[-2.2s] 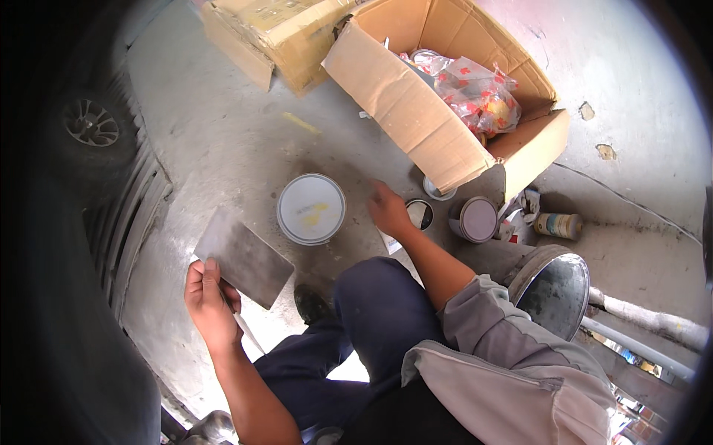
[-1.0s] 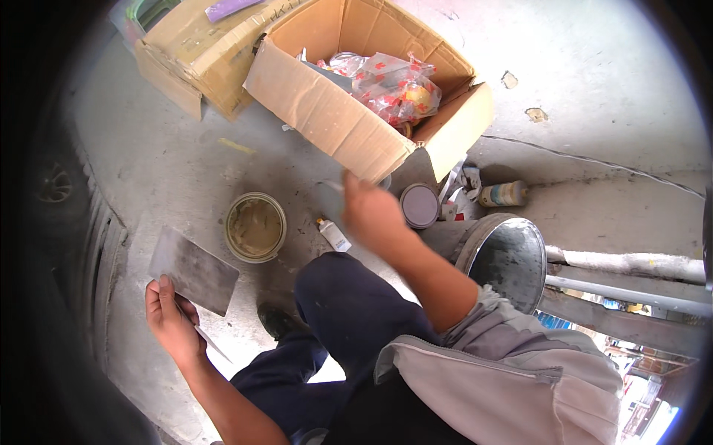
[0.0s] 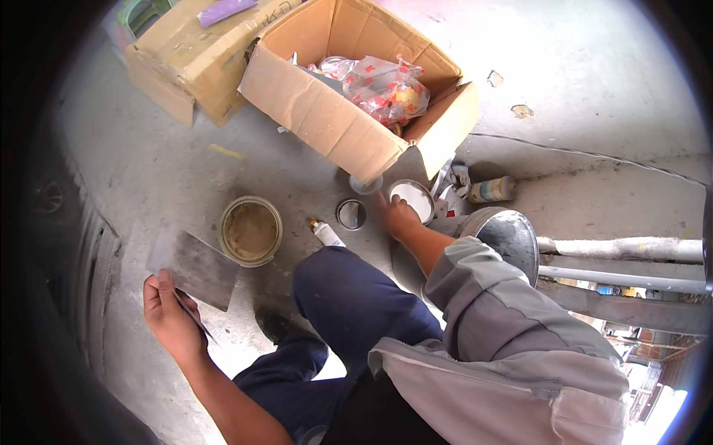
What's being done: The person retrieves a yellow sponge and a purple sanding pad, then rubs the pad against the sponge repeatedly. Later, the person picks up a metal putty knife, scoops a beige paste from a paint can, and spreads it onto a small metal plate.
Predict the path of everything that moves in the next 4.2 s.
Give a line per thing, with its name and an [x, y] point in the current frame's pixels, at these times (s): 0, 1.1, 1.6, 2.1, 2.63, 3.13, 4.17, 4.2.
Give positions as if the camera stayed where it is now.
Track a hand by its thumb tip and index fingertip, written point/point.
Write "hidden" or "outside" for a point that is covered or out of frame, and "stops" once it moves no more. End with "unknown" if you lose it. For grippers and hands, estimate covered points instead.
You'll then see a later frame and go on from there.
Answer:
rectangular steel putty scraper: [194, 267] [179, 266] [206, 241] [273, 202] [258, 233] [244, 232] [242, 243] [242, 243]
rectangular steel putty scraper: [195, 319] [190, 344] [217, 329] [229, 340] [281, 316] [244, 312] [251, 321] [251, 322]
left hand: [161, 270]/[170, 284] [150, 289]/[153, 290] [175, 270]/[178, 270] [185, 275]/[198, 284] [254, 266]/[239, 261] [241, 269]/[227, 254] stops
right hand: [391, 215]/[380, 190] [259, 233]/[241, 218] [241, 240]/[220, 212] [304, 193]/[281, 179] [268, 236]/[250, 223] [250, 246]/[248, 236] [255, 246]/[249, 252] [255, 246]/[249, 252]

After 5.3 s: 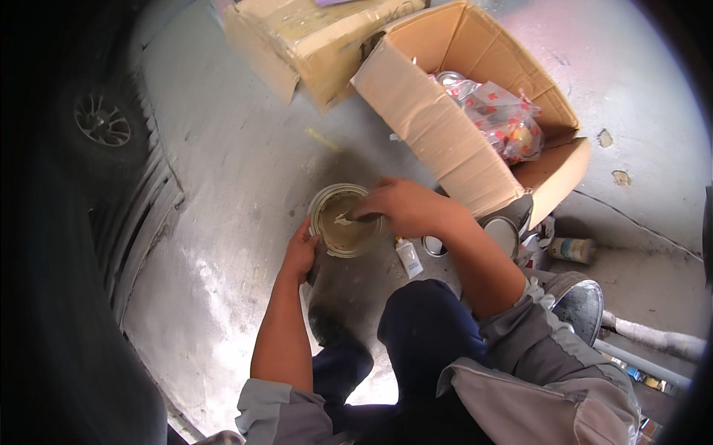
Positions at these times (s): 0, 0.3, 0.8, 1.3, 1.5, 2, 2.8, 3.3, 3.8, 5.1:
rectangular steel putty scraper: [362, 217] [410, 190] [441, 183] [422, 294] [397, 329] [400, 263] [444, 160] [379, 253] [389, 180] [403, 279]
rectangular steel putty scraper: [311, 275] [334, 275] [317, 259] [338, 296] [328, 322] [336, 307] [288, 273] [288, 251] [294, 257] [288, 254]
can of beige putty: [346, 220] [376, 211] [392, 257] stops
left hand: [318, 238]/[314, 217] [337, 217]/[328, 208] [293, 232]/[304, 223] [323, 304]/[324, 258] [317, 318]/[313, 273] [323, 312]/[322, 272] [277, 293]/[263, 265] [281, 259]/[272, 235] [279, 271]/[259, 244] [285, 268]/[270, 240]
right hand: [383, 217]/[359, 216] [436, 208]/[411, 189] [476, 203]/[450, 172] [486, 306]/[475, 293] [448, 346]/[454, 349] [461, 281]/[431, 289] [470, 199]/[471, 154] [411, 242]/[406, 196] [418, 183]/[430, 158] [408, 290]/[445, 207]

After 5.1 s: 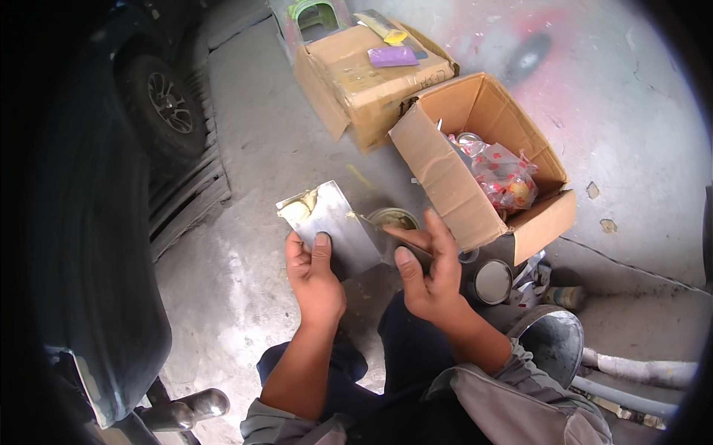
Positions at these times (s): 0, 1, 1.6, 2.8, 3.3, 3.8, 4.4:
rectangular steel putty scraper: [398, 245] [422, 261] [423, 260] [406, 228] [400, 275] [415, 255] [397, 242]
rectangular steel putty scraper: [331, 230] [368, 240] [373, 244] [352, 243] [355, 239] [328, 228] [358, 241]
left hand: [328, 237]/[321, 220] [359, 246]/[355, 229] [363, 248]/[363, 231] [340, 241]/[342, 222] [347, 240]/[352, 226] [320, 239]/[307, 212] [357, 259]/[359, 229]
right hand: [400, 254]/[425, 206] [378, 232]/[363, 219] [394, 232]/[366, 226] [426, 231]/[417, 213] [413, 275]/[398, 224] [431, 261]/[435, 207] [414, 248]/[423, 182]

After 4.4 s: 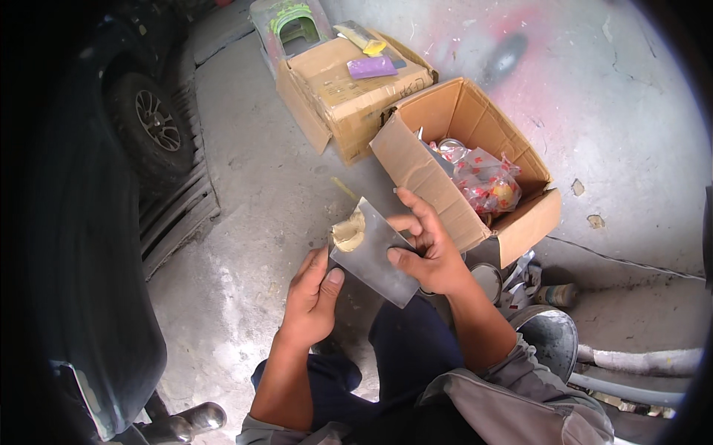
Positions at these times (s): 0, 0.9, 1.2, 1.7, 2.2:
rectangular steel putty scraper: [377, 253] [380, 239] [384, 227] [361, 261] [357, 249]
rectangular steel putty scraper: [338, 254] [327, 271] [330, 253] [306, 243] [310, 240]
left hand: [338, 271]/[338, 241] [308, 272]/[314, 246] [318, 255]/[312, 241] [297, 248]/[291, 232] [305, 247]/[298, 230]
right hand: [393, 257]/[400, 192] [404, 265]/[380, 207] [415, 239]/[397, 188] [367, 272]/[365, 224] [369, 269]/[370, 221]

